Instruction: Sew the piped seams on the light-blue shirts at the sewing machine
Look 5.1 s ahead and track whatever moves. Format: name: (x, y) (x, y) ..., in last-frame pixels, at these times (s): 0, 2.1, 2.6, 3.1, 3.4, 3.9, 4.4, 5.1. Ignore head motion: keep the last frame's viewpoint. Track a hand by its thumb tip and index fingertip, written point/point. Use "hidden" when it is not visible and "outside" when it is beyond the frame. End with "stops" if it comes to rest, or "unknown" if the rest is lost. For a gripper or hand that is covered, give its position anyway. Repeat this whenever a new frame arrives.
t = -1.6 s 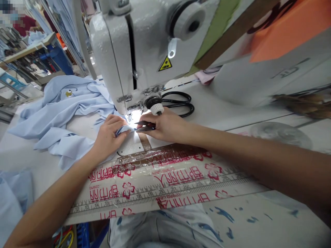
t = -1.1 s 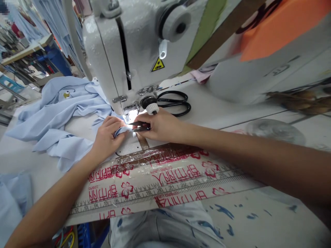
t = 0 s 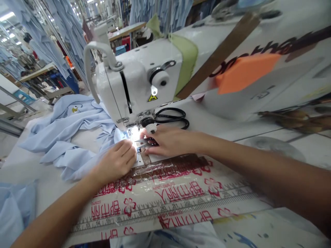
light-blue shirt with yellow emblem: (70, 131) (69, 127) (68, 127) (72, 123) (71, 125) (61, 157) (55, 164) (59, 158)
small black thread snips: (148, 143) (143, 140) (145, 141) (147, 143) (148, 154) (120, 171) (122, 171) (130, 168)
left hand: (134, 157)/(136, 155) (130, 151)/(135, 143) (130, 151)/(135, 143) (129, 148)/(131, 139) (128, 142)/(131, 138) (78, 177)/(83, 179) (95, 192)/(95, 193) (102, 181)/(101, 176)
right hand: (147, 148)/(142, 141) (143, 138)/(146, 139) unknown

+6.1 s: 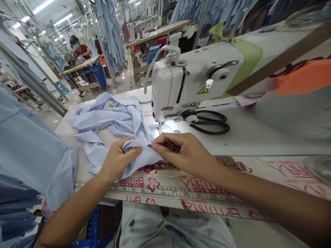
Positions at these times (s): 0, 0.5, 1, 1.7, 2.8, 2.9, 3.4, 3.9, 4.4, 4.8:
light-blue shirt with yellow emblem: (113, 127) (114, 127) (109, 129) (106, 127) (105, 131) (106, 130) (116, 134) (119, 134) (129, 176) (130, 180)
large black scissors: (205, 122) (205, 122) (212, 138) (170, 157) (166, 170) (169, 169) (186, 158) (151, 167) (173, 155) (182, 143)
left hand: (142, 149)/(140, 148) (150, 152)/(145, 156) (138, 142)/(135, 141) (133, 142)/(130, 142) (131, 155)/(132, 158) (131, 155)/(132, 160) (132, 159)/(138, 159) (134, 99)/(133, 100) (140, 137)/(140, 136) (148, 141)/(145, 139)
right hand: (153, 145)/(156, 153) (167, 143)/(171, 148) (218, 141)/(206, 130) (159, 165)/(158, 151) (161, 172)/(149, 155) (165, 167)/(151, 155) (173, 159)/(162, 142) (160, 172)/(146, 160) (161, 161)/(161, 143) (160, 153)/(164, 136)

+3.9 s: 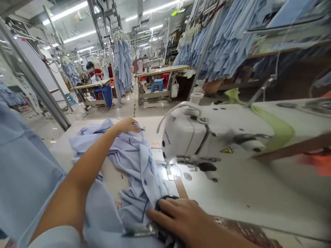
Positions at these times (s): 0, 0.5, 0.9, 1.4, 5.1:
light-blue shirt with yellow emblem: (122, 165) outside outside outside hidden
large black scissors: (158, 226) (189, 219) (204, 208) (201, 220) (223, 173)
left hand: (143, 131)/(141, 130) (152, 189)/(151, 184) (163, 200)/(156, 190) (153, 185)/(153, 175) (88, 94)/(81, 78)
right hand: (171, 240)/(153, 215) (174, 226)/(174, 196) (179, 224)/(181, 194) (183, 238)/(180, 194) unknown

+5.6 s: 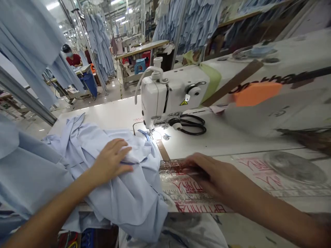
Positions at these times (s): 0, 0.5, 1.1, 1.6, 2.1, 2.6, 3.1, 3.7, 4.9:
light-blue shirt: (111, 172) (106, 166) (105, 163) (110, 165) (111, 164) (110, 164) (110, 162) (109, 165) (112, 172)
small black thread snips: (194, 171) (155, 169) (164, 173) (155, 173) (155, 173) (155, 174) (152, 172) (149, 173) hidden
left hand: (129, 164)/(129, 148) (133, 173)/(134, 176) (145, 169)/(144, 164) (145, 174)/(147, 173) (145, 175)/(148, 173) (145, 175)/(148, 173) (133, 173)/(141, 174) (136, 180)/(144, 174) (136, 149)/(136, 150)
right hand: (199, 173)/(188, 170) (156, 172)/(151, 167) (168, 175)/(163, 173) (162, 174)/(160, 174) (164, 176)/(162, 175) (164, 175)/(162, 175) (167, 177)/(163, 176) (158, 174)/(155, 175) unknown

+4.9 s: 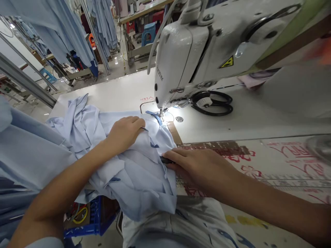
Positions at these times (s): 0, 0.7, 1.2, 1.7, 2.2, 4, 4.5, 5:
light-blue shirt: (116, 155) (116, 148) (115, 146) (114, 146) (115, 146) (117, 153) (122, 152) (120, 147)
left hand: (142, 131)/(143, 132) (155, 153)/(158, 154) (151, 146)/(154, 147) (151, 146)/(154, 147) (150, 145)/(152, 147) (142, 134)/(142, 136) (162, 124)/(162, 128) (146, 107)/(145, 109)

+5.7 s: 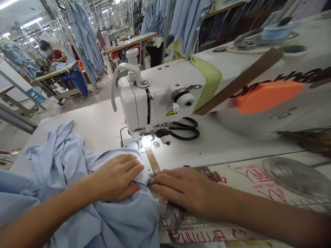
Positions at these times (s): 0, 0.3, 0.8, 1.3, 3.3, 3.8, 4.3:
light-blue shirt: (96, 193) (97, 195) (100, 195) (98, 190) (102, 184) (32, 212) (32, 212)
left hand: (140, 176)/(144, 167) (133, 157)/(139, 160) (133, 154)/(138, 156) (135, 167)/(144, 163) (137, 154)/(145, 148) unknown

